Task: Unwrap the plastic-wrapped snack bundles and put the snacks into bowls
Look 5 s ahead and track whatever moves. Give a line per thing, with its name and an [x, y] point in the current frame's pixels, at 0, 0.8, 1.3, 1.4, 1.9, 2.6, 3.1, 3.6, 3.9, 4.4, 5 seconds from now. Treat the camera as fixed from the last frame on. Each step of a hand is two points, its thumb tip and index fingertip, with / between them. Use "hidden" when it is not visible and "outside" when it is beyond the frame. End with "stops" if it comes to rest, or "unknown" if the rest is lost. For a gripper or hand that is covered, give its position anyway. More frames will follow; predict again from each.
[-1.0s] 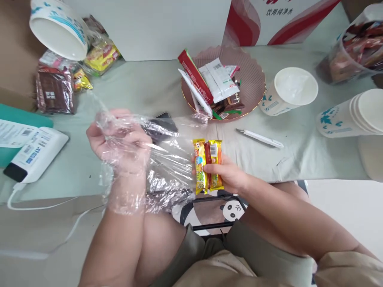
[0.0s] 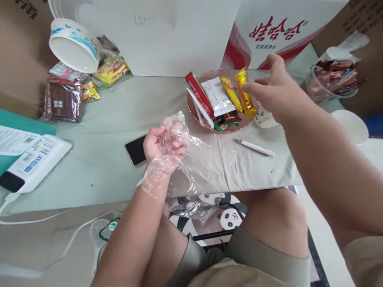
clear plastic wrap sheet: [183, 167] [213, 172] [212, 163] [210, 165] [204, 170] [203, 163] [209, 160] [225, 158] [218, 155] [211, 152] [219, 153]
left hand: [170, 121]/[165, 135] [214, 149]/[209, 143] [203, 148]/[195, 149] [206, 153]/[200, 152] [190, 148]/[186, 150] [178, 136]/[176, 137] [169, 125]/[164, 136] [194, 148]/[191, 151] [179, 141]/[178, 145] [176, 138]/[175, 143] [181, 141]/[178, 141]
right hand: [242, 87]/[260, 57] [220, 157]/[221, 153] [237, 148]/[237, 147] [237, 149]/[227, 141] [234, 148]/[237, 140] [234, 152]/[236, 139] [253, 134]/[254, 141] [275, 128]/[272, 137] [269, 129]/[261, 138] [259, 128]/[252, 135] [243, 145]/[244, 144]

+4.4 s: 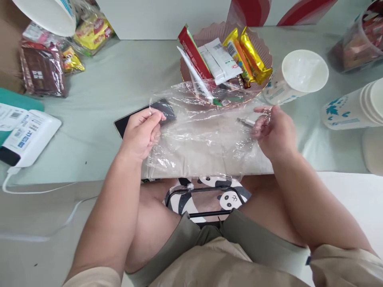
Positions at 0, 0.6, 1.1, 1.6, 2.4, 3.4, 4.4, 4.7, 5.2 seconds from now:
clear plastic wrap sheet: [205, 132] [215, 133] [210, 119] [214, 123] [215, 111] [209, 118] [217, 138] [223, 142] [221, 150]
left hand: [164, 114]/[163, 121] [171, 119]/[167, 118] [160, 120]/[157, 117] [161, 119]/[156, 119] [178, 127]/[170, 127] [161, 111]/[170, 121] [177, 121]/[175, 136] [184, 135]/[177, 136] [198, 133]/[191, 144]
right hand: [265, 102]/[256, 113] [243, 125]/[245, 123] [250, 119]/[255, 110] [265, 118]/[256, 111] [261, 114]/[276, 95] [257, 114]/[255, 118] [253, 137]/[259, 136] [265, 141]/[268, 140] [254, 148]/[256, 150]

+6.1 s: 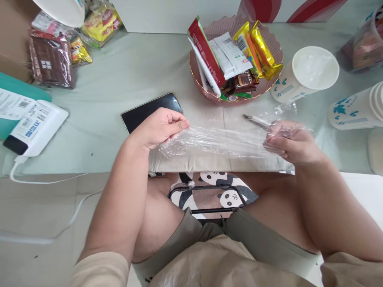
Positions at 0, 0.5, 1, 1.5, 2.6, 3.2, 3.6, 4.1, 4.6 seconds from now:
clear plastic wrap sheet: [226, 141] [242, 135] [240, 132] [237, 130] [227, 185] [235, 140] [231, 123] [236, 121] [237, 121]
left hand: [192, 124]/[186, 132] [186, 147]/[182, 128] [185, 137]/[181, 131] [181, 130]/[172, 122] [239, 148]/[240, 154] [225, 145]/[232, 139] [220, 134]/[223, 122] [216, 131]/[216, 124] [213, 137]/[215, 126]
right hand: [266, 139]/[269, 141] [281, 133]/[289, 137] [278, 133]/[286, 134] [277, 132]/[284, 134] [251, 142]/[257, 143] [270, 112]/[276, 106] [233, 140]/[237, 138] [253, 126]/[248, 114] [253, 125]/[250, 118]

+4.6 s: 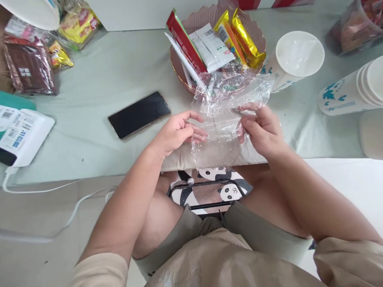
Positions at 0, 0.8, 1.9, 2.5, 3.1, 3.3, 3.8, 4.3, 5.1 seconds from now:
clear plastic wrap sheet: [223, 116] [218, 120] [212, 127] [215, 127] [215, 127] [215, 126] [219, 135] [217, 135] [215, 132]
left hand: [200, 134]/[202, 123] [208, 120]/[202, 125] [177, 102]/[177, 105] [195, 122]/[192, 115] [189, 117]/[189, 116] [187, 113]/[188, 114] [205, 130]/[199, 133] [195, 130]/[195, 133] [197, 124]/[195, 129]
right hand: [238, 119]/[235, 111] [233, 127]/[224, 119] [233, 128]/[224, 120] [230, 126]/[223, 119] stops

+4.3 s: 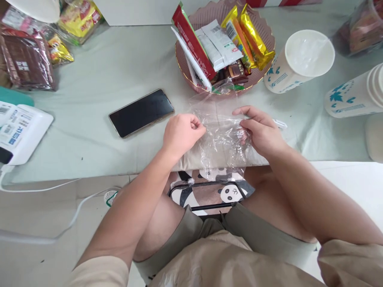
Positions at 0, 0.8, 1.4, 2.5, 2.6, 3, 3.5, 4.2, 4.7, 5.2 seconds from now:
clear plastic wrap sheet: [221, 136] [220, 132] [221, 134] [224, 129] [222, 125] [226, 137] [219, 128] [223, 120] [218, 134] [222, 138]
left hand: [199, 129]/[199, 133] [201, 124]/[199, 129] [202, 119]/[195, 129] [213, 127]/[218, 117] [210, 126]/[215, 114] [203, 121]/[200, 124] [204, 127]/[206, 108] [207, 125]/[209, 116] [204, 134]/[203, 119] [216, 131]/[221, 121]
right hand: [238, 126]/[234, 115] [237, 127]/[231, 117] [239, 126]/[233, 119] [235, 130]/[230, 118] [234, 128]/[229, 116] [242, 122]/[240, 126] [232, 128]/[245, 102] [235, 121]/[234, 115] [248, 126]/[240, 129] [223, 145]/[226, 147]

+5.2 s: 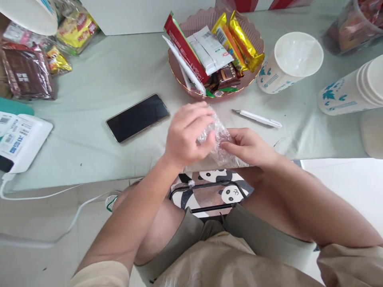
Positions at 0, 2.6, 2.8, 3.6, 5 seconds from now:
clear plastic wrap sheet: [217, 140] hidden hidden hidden [290, 54]
plastic-wrapped brown snack bundle: [29, 73] [29, 73] [29, 73] [77, 45] [205, 124]
left hand: [211, 133]/[214, 124] [63, 90]/[72, 96] [47, 104]/[45, 106] outside/[11, 115] [206, 113]/[200, 106]

